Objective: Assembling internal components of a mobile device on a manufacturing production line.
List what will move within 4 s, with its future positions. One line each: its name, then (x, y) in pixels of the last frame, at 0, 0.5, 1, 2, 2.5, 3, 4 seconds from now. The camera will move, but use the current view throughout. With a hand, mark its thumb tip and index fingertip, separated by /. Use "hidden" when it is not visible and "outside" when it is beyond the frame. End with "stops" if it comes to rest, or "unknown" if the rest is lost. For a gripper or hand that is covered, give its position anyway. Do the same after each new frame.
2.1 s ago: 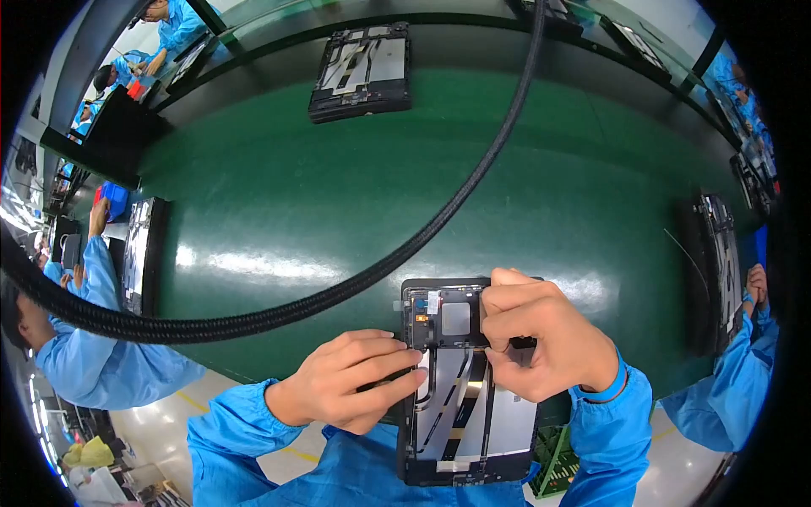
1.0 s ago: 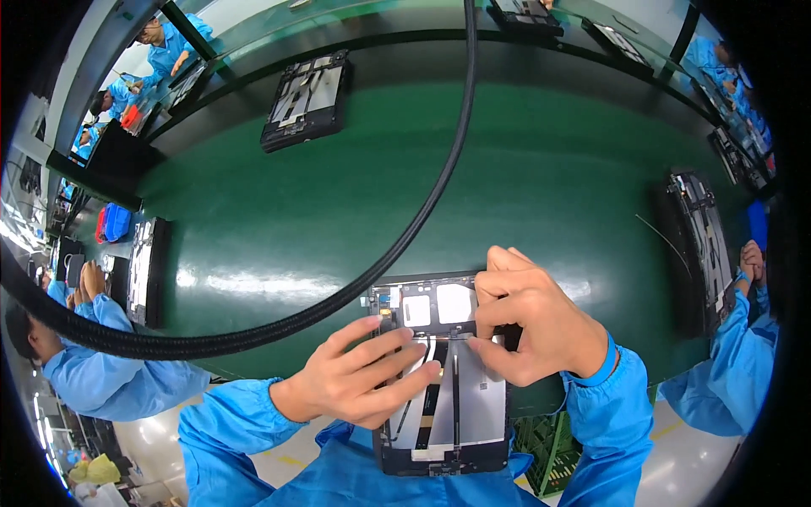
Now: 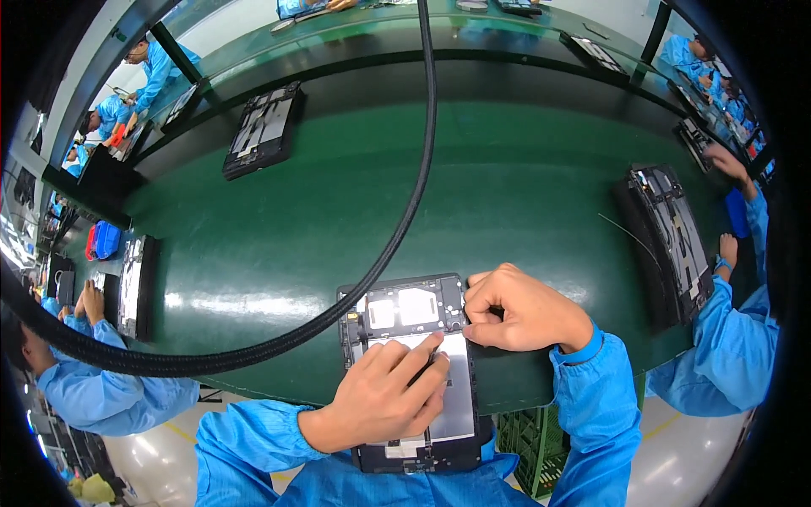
open tablet assembly on black tray: (411, 373) (430, 372) (444, 364) (458, 355) (478, 356) (470, 343) (459, 325)
left hand: (431, 383)/(444, 359) (453, 384)/(469, 360) (458, 374)/(469, 351) (473, 368)/(474, 348) (491, 357)/(506, 322) (411, 413)/(416, 397) (409, 400)/(408, 380)
right hand: (474, 331)/(501, 325) (491, 329)/(514, 323) (459, 305)/(457, 292) (499, 316)/(464, 258) (522, 313)/(484, 250) (458, 385)/(441, 378) (442, 336)/(432, 332)

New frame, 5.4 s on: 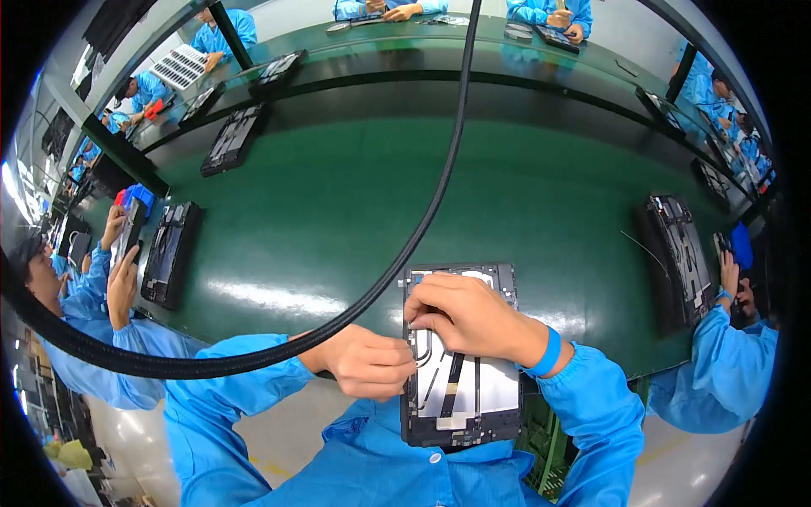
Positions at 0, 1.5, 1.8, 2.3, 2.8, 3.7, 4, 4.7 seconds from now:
open tablet assembly on black tray: (461, 355) (462, 340) (457, 337) (456, 346) (472, 325) (367, 110) stops
open tablet assembly on black tray: (681, 259) (681, 259) (681, 259) (681, 259) (681, 259) (681, 249) (601, 246) (494, 339)
left hand: (397, 383)/(396, 370) (398, 355)/(402, 337) (397, 356)/(399, 340) (401, 350)/(406, 334) (450, 410)/(497, 394) (424, 197)/(443, 155) (443, 293)/(461, 245) (437, 299)/(464, 234)
right hand: (420, 321)/(417, 314) (425, 311)/(417, 285) (430, 313)/(422, 284) (431, 311)/(422, 284) (522, 259)/(522, 219) (675, 293)/(717, 226) (589, 329)/(663, 230) (481, 282)/(479, 255)

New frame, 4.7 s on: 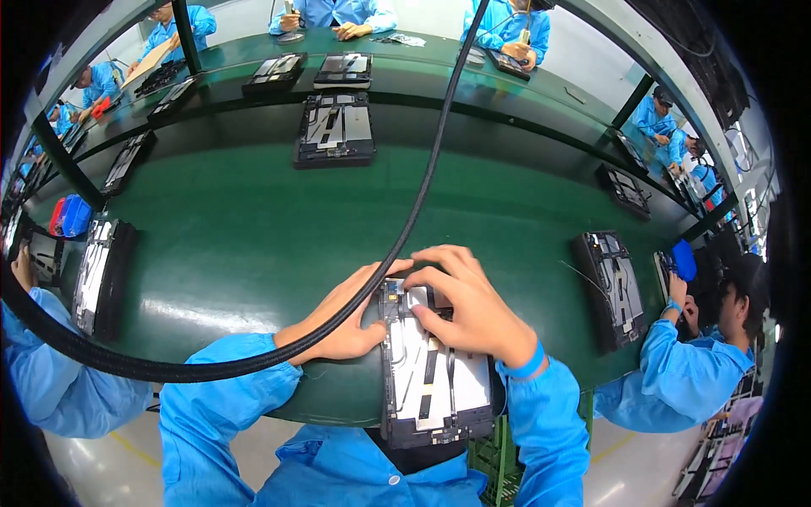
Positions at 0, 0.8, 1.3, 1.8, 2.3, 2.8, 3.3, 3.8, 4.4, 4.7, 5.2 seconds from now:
left hand: (376, 324)/(403, 261) (378, 337)/(426, 272) (381, 339)/(427, 261) (385, 341)/(424, 263) (375, 355)/(402, 323) (376, 351)/(395, 328) (387, 351)/(400, 319) (394, 346)/(435, 331) (462, 373)/(486, 341) (451, 350)/(470, 332) (455, 350)/(467, 334)
right hand: (420, 309)/(419, 284) (429, 317)/(436, 311) (435, 328)/(443, 321) (442, 331)/(446, 324) (437, 333)/(443, 327) (435, 332)/(439, 327) (435, 331)/(438, 326) (464, 309)/(470, 304) (483, 316)/(486, 307) (483, 316)/(487, 307) (480, 310)/(482, 302)

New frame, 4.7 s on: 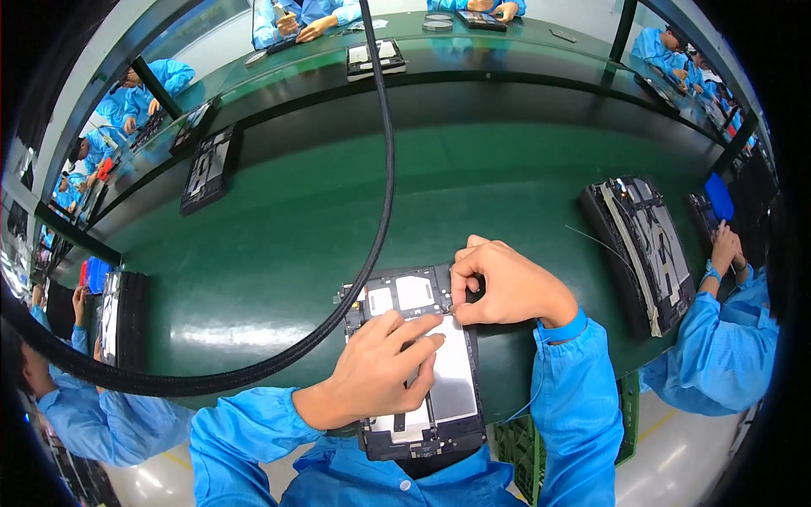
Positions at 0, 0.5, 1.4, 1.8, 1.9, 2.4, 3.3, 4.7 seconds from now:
left hand: (425, 360)/(441, 340) (429, 360)/(436, 343) (424, 371)/(434, 350) (426, 376)/(431, 351) (426, 376)/(431, 351) (420, 363)/(434, 341) (354, 418)/(367, 413) (367, 422)/(372, 409)
right hand: (461, 317)/(466, 305) (455, 311)/(461, 299) (443, 300)/(437, 279) (461, 316)/(451, 275) (461, 317)/(451, 276) (459, 313)/(447, 273) (397, 391)/(386, 391) (404, 349)/(388, 340)

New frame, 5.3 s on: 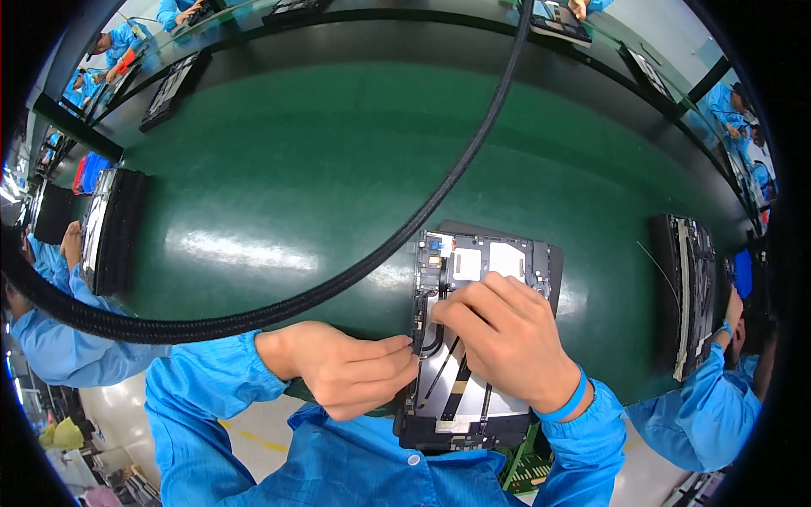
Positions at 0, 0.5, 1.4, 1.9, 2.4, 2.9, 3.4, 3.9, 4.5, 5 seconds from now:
open tablet assembly on black tray: (479, 340) (478, 341) (494, 342) (492, 340) (492, 334) (484, 340) (496, 355) (506, 265) (430, 80) (430, 80)
open tablet assembly on black tray: hidden hidden hidden (704, 289) (704, 289) (704, 289) (704, 289) (704, 289) (666, 249) (475, 316)
left hand: (383, 385)/(393, 362) (380, 374)/(392, 356) (377, 313)/(378, 299) (394, 330)/(392, 321) (401, 324)/(402, 311) (392, 326)/(412, 304) (386, 316)/(399, 299) (432, 356)/(480, 354) (443, 259)/(471, 202) (435, 244)/(449, 172)
right hand: (460, 328)/(445, 312) (458, 319)/(442, 312) (436, 281)/(435, 270) (441, 281)/(440, 265) (446, 278)/(448, 265) (442, 280)/(443, 260) (438, 270)/(439, 221) (676, 317)/(725, 256) (604, 337)/(702, 266) (472, 380)/(513, 303)

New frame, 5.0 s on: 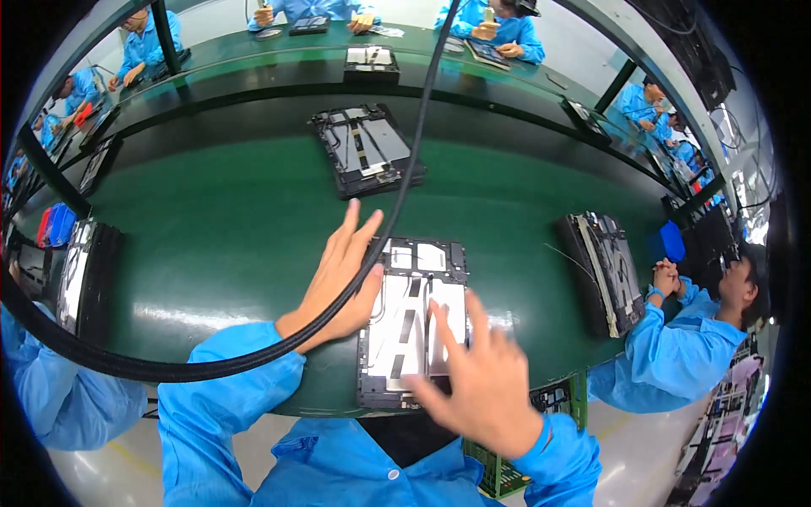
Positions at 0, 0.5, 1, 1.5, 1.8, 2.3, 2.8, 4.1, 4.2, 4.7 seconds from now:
open tablet assembly on black tray: (413, 323) (421, 339) (417, 336) (420, 334) stops
left hand: (372, 272)/(378, 216) (361, 311)/(391, 247) (362, 317)/(396, 250) (366, 312)/(405, 240) (370, 311)/(396, 234) (359, 328)/(397, 284) (376, 357)/(398, 309) (445, 349)/(449, 338) (441, 342)/(445, 334) (435, 337)/(444, 328)
right hand: (420, 371)/(438, 303) (404, 283)/(414, 275) (406, 289)/(416, 281) (415, 305)/(422, 297) (422, 311)/(428, 303) (424, 317)/(429, 310) (425, 317)/(432, 309) (471, 304)/(475, 295) stops

